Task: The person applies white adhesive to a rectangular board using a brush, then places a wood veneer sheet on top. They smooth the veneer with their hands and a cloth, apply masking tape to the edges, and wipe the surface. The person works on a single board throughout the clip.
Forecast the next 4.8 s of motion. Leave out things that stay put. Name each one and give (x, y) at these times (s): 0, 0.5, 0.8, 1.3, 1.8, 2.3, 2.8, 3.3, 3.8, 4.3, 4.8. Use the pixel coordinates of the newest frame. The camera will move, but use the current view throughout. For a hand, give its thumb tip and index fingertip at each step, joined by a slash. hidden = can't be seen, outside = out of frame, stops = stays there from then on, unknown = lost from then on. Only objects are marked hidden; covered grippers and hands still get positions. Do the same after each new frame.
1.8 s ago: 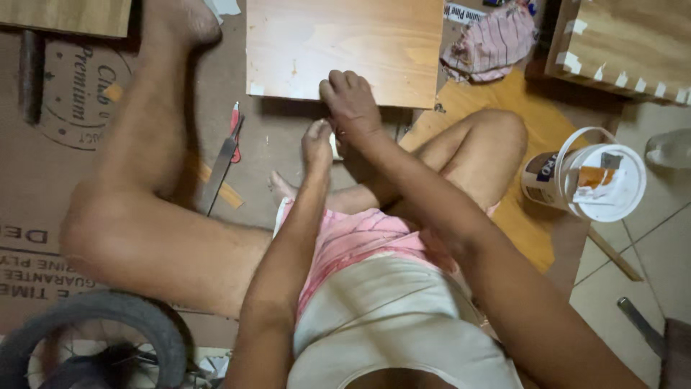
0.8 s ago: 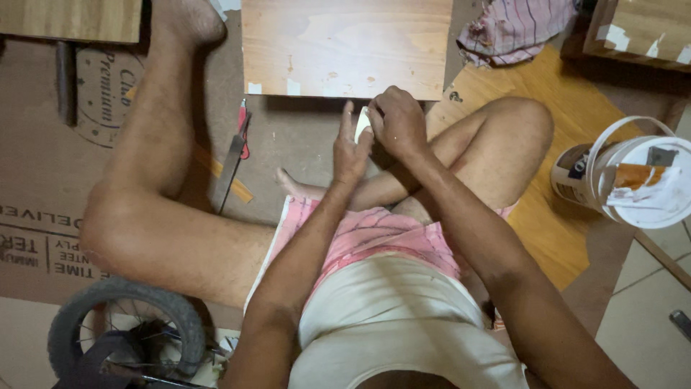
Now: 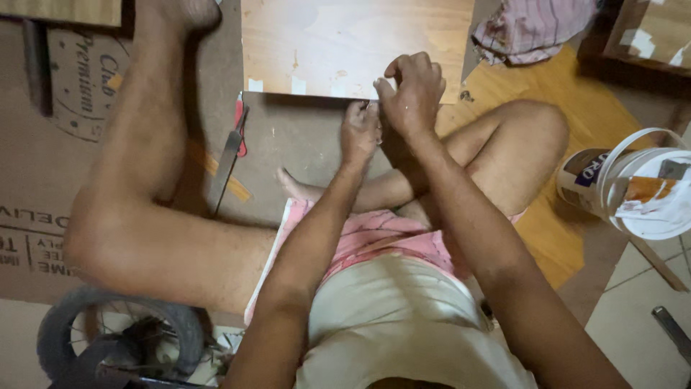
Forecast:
masking tape roll: (375, 128) (375, 127) (371, 127) (372, 146) (350, 154) stops
pink striped cloth: (529, 29) (529, 29) (529, 29) (529, 29) (538, 22) (548, 12) (368, 25) (415, 70) outside (423, 44) (363, 1)
left hand: (376, 105)/(376, 106) (377, 103)/(376, 104) (372, 110)/(376, 108) (363, 118)/(368, 118) (361, 170)/(359, 151) (361, 132)/(356, 112) (390, 46)/(377, 43) (418, 80)/(424, 78) (408, 55)/(410, 47) (420, 63)/(425, 60) (400, 77)/(412, 63)
right hand: (379, 82)/(392, 76) (382, 74)/(389, 70) (372, 108)/(377, 93) (372, 101)/(375, 98) (510, 50)/(529, 20) (577, 10)/outside (485, 34)/outside (446, 61)/(449, 44) (447, 59)/(449, 42) (443, 68)/(453, 38) (445, 56)/(448, 41)

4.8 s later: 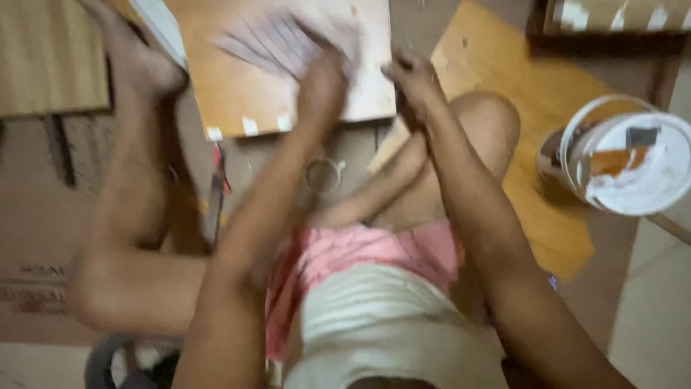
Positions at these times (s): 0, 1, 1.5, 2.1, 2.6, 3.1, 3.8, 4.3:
pink striped cloth: (297, 45) outside outside outside (365, 22) outside (357, 33) (359, 40)
left hand: (351, 97)/(358, 83) (365, 43)/(373, 28) outside outside (356, 10)/outside outside (378, 26)/(385, 15) (380, 26)/(390, 20)

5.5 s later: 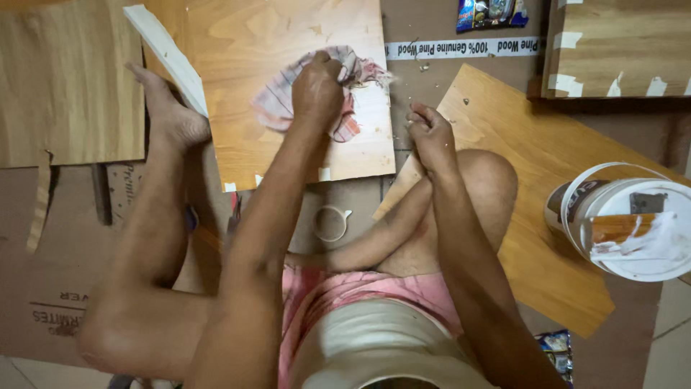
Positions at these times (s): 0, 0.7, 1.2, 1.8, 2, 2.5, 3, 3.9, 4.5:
pink striped cloth: (321, 92) (324, 106) (334, 140) (317, 159) (328, 153) (332, 151) (341, 148) (270, 175) (207, 170)
left hand: (343, 91)/(346, 89) (353, 112)/(358, 106) (369, 144)/(369, 142) (348, 176)/(345, 164) (359, 159)/(356, 141) (367, 160)/(378, 140) (373, 158)/(383, 136) (304, 166)/(306, 162) (208, 170)/(200, 163)
right hand: (411, 125)/(414, 108) (403, 117)/(400, 113) (397, 107)/(394, 96) (399, 109)/(395, 98) (393, 109)/(394, 95) (389, 114)/(392, 96) (392, 114)/(396, 98) (403, 111)/(402, 98) (402, 111)/(402, 97)

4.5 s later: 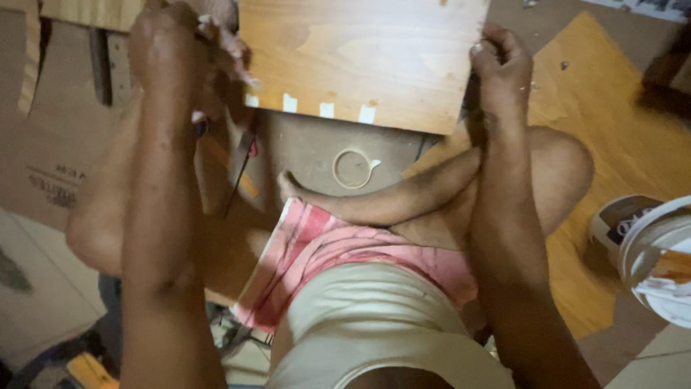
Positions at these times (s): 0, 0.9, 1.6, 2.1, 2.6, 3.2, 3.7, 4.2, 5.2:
masking tape roll: (352, 169) (352, 169) (352, 169) (352, 169) (352, 169) (352, 169) (352, 169) (352, 169) (360, 148)
pink striped cloth: (216, 56) (264, 162) stops
left hand: (211, 54)/(202, 41) (311, 137)/(307, 133) (259, 83)/(259, 84) (255, 74)/(248, 64) (257, 77)/(253, 71) (253, 78)/(249, 69) (255, 73)/(243, 63) (301, 100)/(296, 91) (358, 159)/(354, 152)
right hand: (476, 50)/(481, 31) (487, 50)/(480, 39) (459, 81)/(469, 61) (467, 79)/(474, 69) (474, 85)/(486, 74) (468, 87)/(479, 75) (459, 83)/(468, 72) (430, 113)/(437, 96) (377, 145)/(379, 140)

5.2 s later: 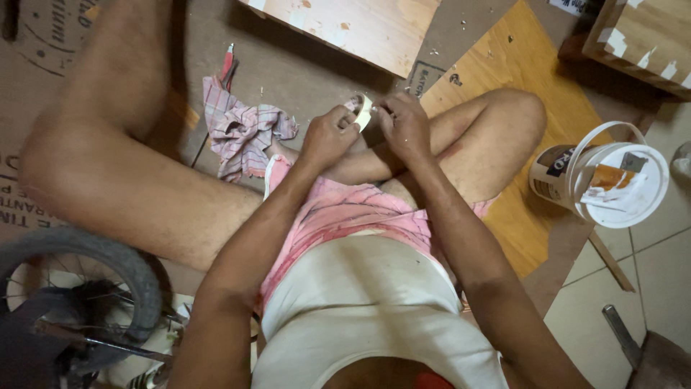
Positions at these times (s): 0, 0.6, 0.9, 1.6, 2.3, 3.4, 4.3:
masking tape roll: (361, 112) (354, 81) (353, 87) (352, 92) (345, 104) (385, 100) (388, 101)
left hand: (356, 124)/(351, 119) (359, 56)/(353, 69) (357, 62)/(357, 70) (357, 65)/(358, 76) (341, 86)/(348, 83) (392, 81)/(390, 86) (394, 80)/(394, 84)
right hand: (378, 110)/(380, 105) (363, 39)/(369, 38) (363, 41)/(371, 19) (354, 50)/(357, 32) (352, 51)/(354, 44) (403, 61)/(414, 52) (400, 62)/(414, 34)

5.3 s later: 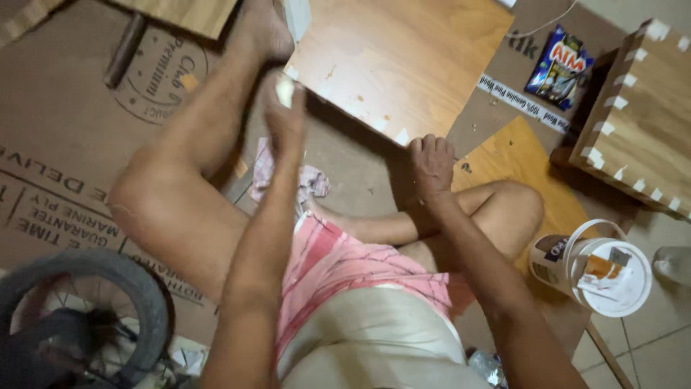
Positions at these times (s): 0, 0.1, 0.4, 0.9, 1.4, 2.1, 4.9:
masking tape roll: (285, 91) (262, 64) (281, 54) (340, 165) (353, 165) (356, 154) (357, 155)
orange veneered wooden board: (397, 52) (397, 52) (402, 35) (425, 90) (422, 104) (404, 84) (444, 132)
left hand: (303, 91)/(285, 83) (283, 63)/(260, 50) (299, 55)/(284, 46) (360, 166)/(341, 156) (369, 163)/(356, 153) (368, 155)/(360, 147) (367, 150)/(360, 141)
right hand: (417, 151)/(419, 147) (420, 154)/(420, 147) (427, 157)/(446, 136) (502, 170)/(513, 142) (449, 150)/(450, 131) (343, 79)/(339, 64) unknown

